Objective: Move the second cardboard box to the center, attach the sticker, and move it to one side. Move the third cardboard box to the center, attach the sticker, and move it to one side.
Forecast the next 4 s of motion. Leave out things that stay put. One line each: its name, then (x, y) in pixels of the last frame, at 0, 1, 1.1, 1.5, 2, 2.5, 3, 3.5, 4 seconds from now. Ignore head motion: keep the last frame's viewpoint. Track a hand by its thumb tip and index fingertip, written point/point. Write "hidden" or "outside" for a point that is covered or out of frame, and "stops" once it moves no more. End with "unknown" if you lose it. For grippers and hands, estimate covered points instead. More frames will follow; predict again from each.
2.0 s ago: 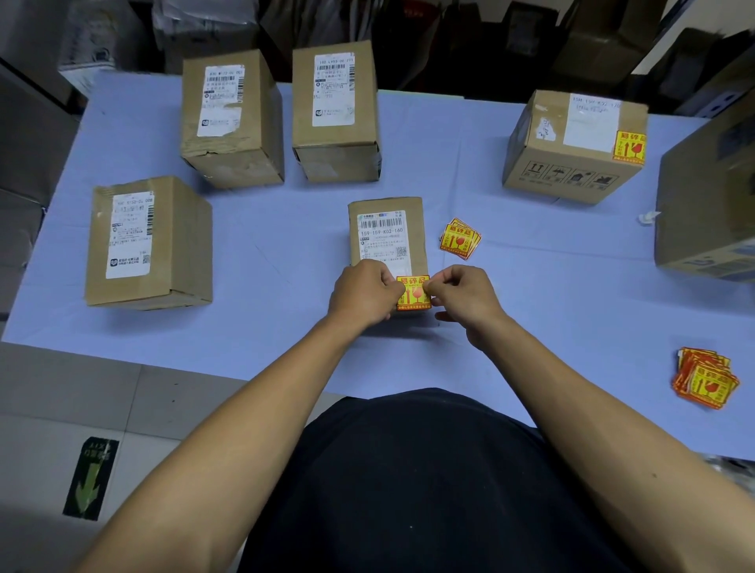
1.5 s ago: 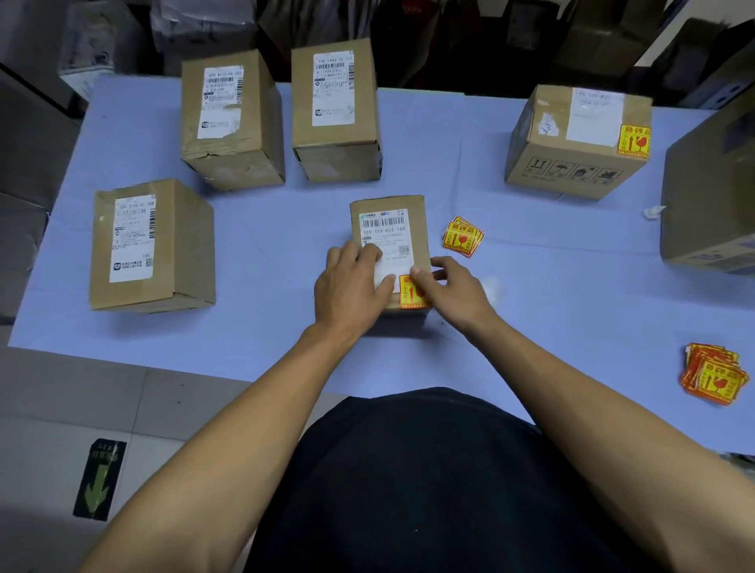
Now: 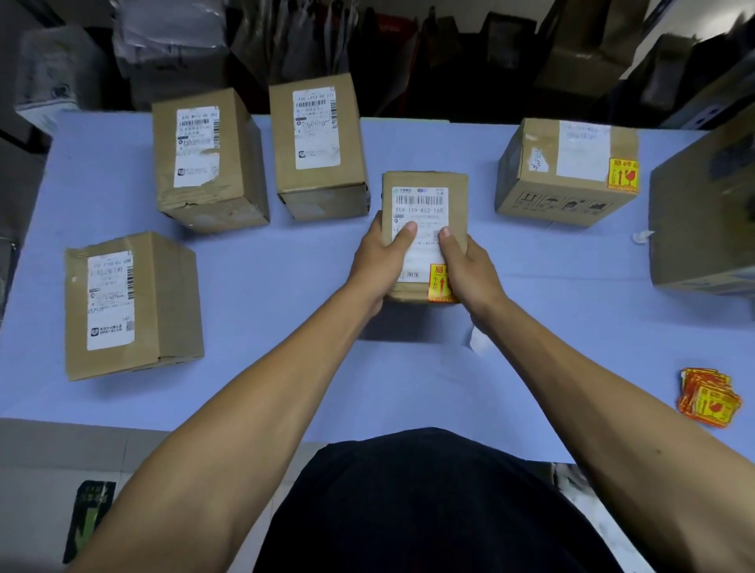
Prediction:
small narrow cardboard box: (425, 236) (433, 161) stops
taped cardboard box with white label: (319, 144) (319, 144) (319, 144) (319, 144) (319, 144) (321, 143) (323, 163) (324, 193) (363, 313)
yellow and red fragile sticker: (440, 282) (447, 197) (447, 195) (450, 194) stops
left hand: (413, 227)/(408, 215) (423, 145)/(413, 144) (424, 145)/(412, 148) (365, 123)/(348, 85) (302, 151)/(287, 119) (311, 139)/(295, 110) (294, 150)/(260, 129) (293, 178)/(264, 152) (345, 314)/(306, 276)
right hand: (442, 227)/(429, 230) (451, 148)/(445, 160) (448, 144)/(447, 158) (412, 137)/(429, 103) (326, 159)/(342, 133) (322, 139)/(339, 101) (334, 153)/(366, 126) (332, 182)/(355, 167) (371, 310)/(396, 281)

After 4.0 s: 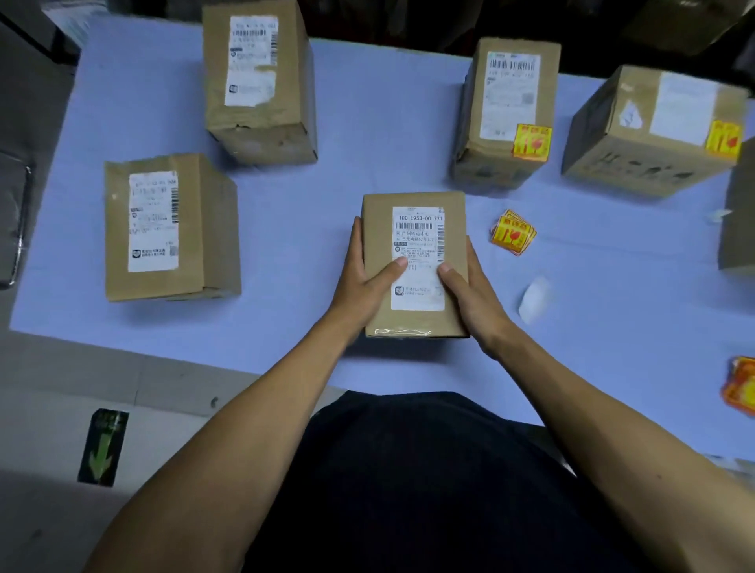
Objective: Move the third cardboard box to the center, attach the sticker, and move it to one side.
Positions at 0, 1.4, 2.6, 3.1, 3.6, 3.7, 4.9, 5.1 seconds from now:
taped cardboard box with white label: (414, 265) (456, 264) stops
yellow and red fragile sticker: (512, 233) (512, 229) (498, 240) (488, 246) (502, 234) (499, 235) (507, 276) (501, 272)
left hand: (403, 262)/(361, 218) (479, 242)/(474, 204) (500, 236)/(507, 231) (505, 239)/(507, 248) (512, 234)/(483, 217) (507, 237)/(499, 236) (483, 271)/(494, 280) (477, 266)/(489, 276)
right hand: (434, 258)/(454, 234) (511, 242)/(523, 221) (524, 239)/(526, 240) (521, 243)/(519, 250) (524, 235)/(521, 245) (521, 237)/(515, 244) (552, 306)/(542, 297) (547, 276)/(535, 276)

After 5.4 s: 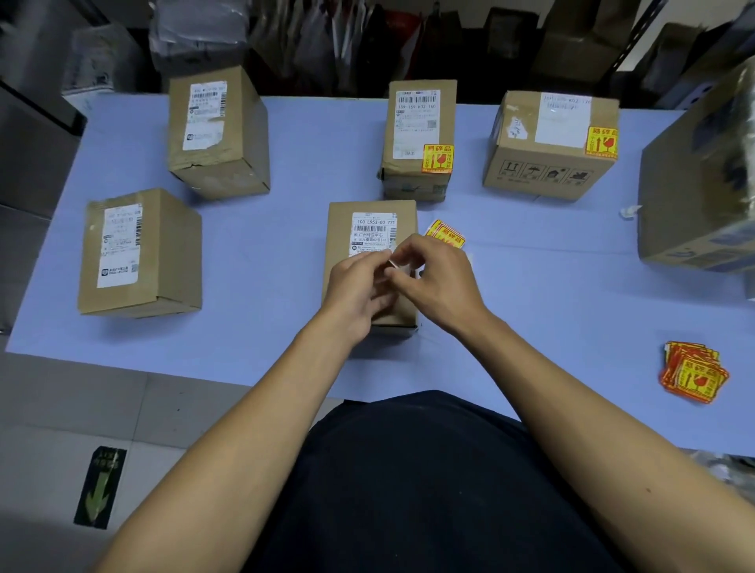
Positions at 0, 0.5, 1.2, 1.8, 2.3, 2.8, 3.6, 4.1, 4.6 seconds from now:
taped cardboard box with white label: (370, 262) (370, 262) (370, 262) (370, 262) (370, 262) (370, 262) (356, 259) (291, 158) (316, 136)
yellow and red fragile sticker: (393, 265) (391, 271) (397, 306) (397, 309) (397, 308) (397, 307) (384, 304) (314, 201) (335, 169)
left hand: (390, 256)/(400, 253) (383, 269)/(382, 273) (381, 295)/(378, 308) (377, 298)/(373, 310) (382, 294)/(364, 289) (371, 294)/(343, 249) (335, 240)/(331, 237) (266, 134)/(266, 138) (294, 107)/(300, 124)
right hand: (391, 269)/(395, 264) (405, 264)/(410, 263) (417, 293)/(412, 298) (418, 298)/(413, 304) (416, 297)/(418, 297) (383, 312)/(398, 284) (369, 233)/(394, 234) (299, 128)/(335, 140) (327, 105)/(356, 126)

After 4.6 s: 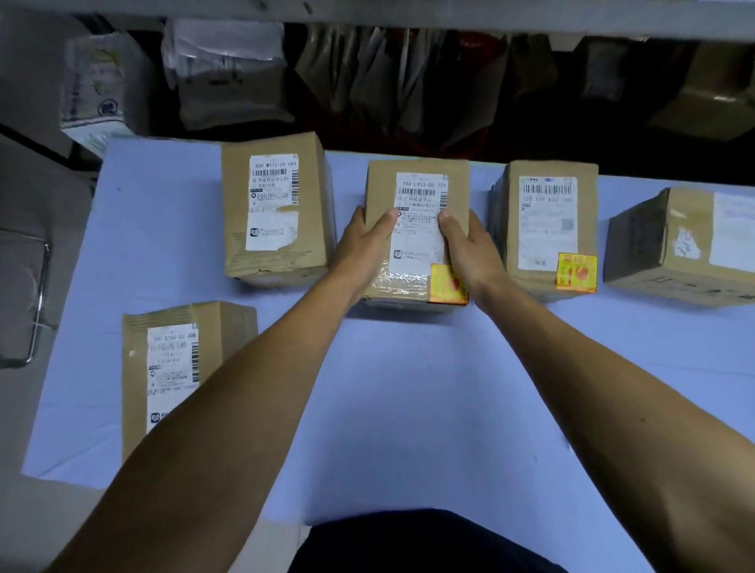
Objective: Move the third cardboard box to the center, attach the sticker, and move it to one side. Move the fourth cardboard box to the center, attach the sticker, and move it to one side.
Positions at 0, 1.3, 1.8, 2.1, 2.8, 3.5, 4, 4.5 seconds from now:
cardboard box with torn label: (277, 208) (277, 208) (284, 223) (286, 224) (336, 311) (490, 436) (491, 408) (494, 416)
yellow and red fragile sticker: (447, 285) (454, 269) stops
left hand: (399, 206)/(389, 209) (238, 219)/(219, 179) (251, 224)/(226, 187) (242, 198)/(249, 193) (279, 294)/(289, 279) (469, 431)/(464, 405) (469, 394)/(436, 364) (526, 412)/(509, 356)
right hand: (442, 206)/(455, 209) (273, 211)/(283, 160) (271, 222)/(293, 173) (285, 204)/(314, 184) (358, 302)/(381, 251) (533, 442)/(539, 380) (539, 403)/(531, 361) (589, 362)/(593, 357)

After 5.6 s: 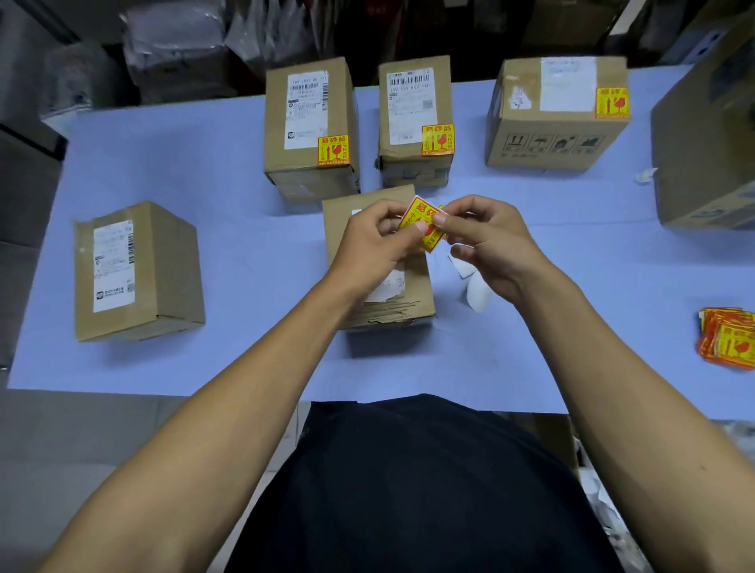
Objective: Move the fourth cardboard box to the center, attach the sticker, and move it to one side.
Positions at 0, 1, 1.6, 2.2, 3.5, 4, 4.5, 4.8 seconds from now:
yellow and red fragile sticker: (422, 223) (400, 224) (388, 227) (406, 199) (405, 221) (380, 219) (387, 232) (404, 237)
white sticker backing paper: hidden hidden hidden hidden (407, 226) (469, 258) (464, 265) (464, 265)
left hand: (422, 227)/(418, 220) (415, 220)/(416, 225) (404, 223)/(407, 229) (410, 212)/(389, 197) (396, 220)/(403, 231) (349, 221)/(362, 223) (358, 230)/(371, 234) (385, 232)/(395, 243)
right hand: (433, 221)/(444, 220) (424, 223)/(422, 232) (413, 225)/(410, 235) (420, 215)/(417, 224) (412, 221)/(413, 235) (490, 258)/(482, 271) (472, 278)/(487, 283) (433, 237)/(432, 239)

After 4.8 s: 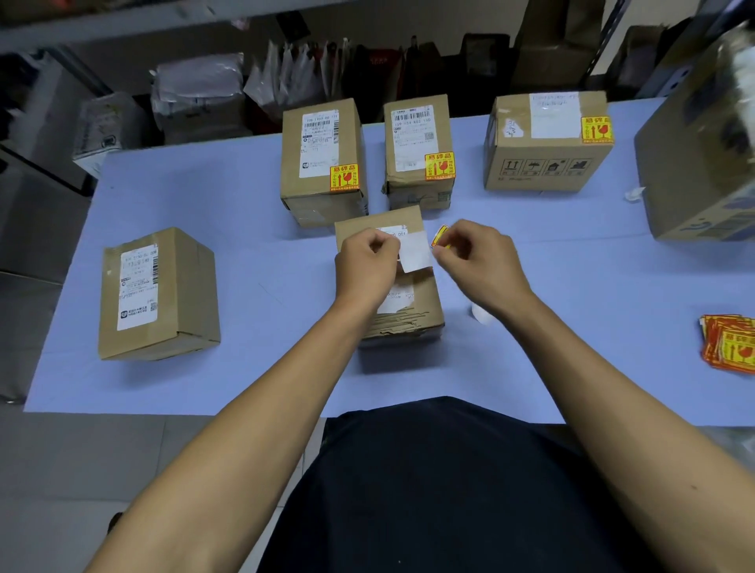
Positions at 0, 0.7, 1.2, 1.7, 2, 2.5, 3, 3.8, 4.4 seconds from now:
cardboard box with torn label: (390, 276) (390, 276) (390, 276) (390, 276) (390, 276) (390, 276) (390, 276) (381, 273) (267, 282)
yellow and red fragile sticker: (413, 250) (417, 249) (420, 292) (423, 307) (425, 310) (425, 311) (421, 309) (421, 308) (331, 321)
left hand: (395, 245)/(405, 255) (405, 253)/(406, 256) (401, 288)/(403, 297) (405, 304)/(405, 320) (405, 307)/(404, 324) (406, 308)/(402, 327) (399, 298)/(380, 296) (363, 263)/(336, 257) (271, 283)/(270, 268)
right hand: (440, 249)/(439, 251) (431, 243)/(432, 246) (431, 283)/(432, 289) (435, 296)/(437, 304) (437, 301)/(440, 309) (435, 301)/(439, 310) (434, 291)/(432, 302) (404, 249)/(420, 250) (309, 253)/(322, 257)

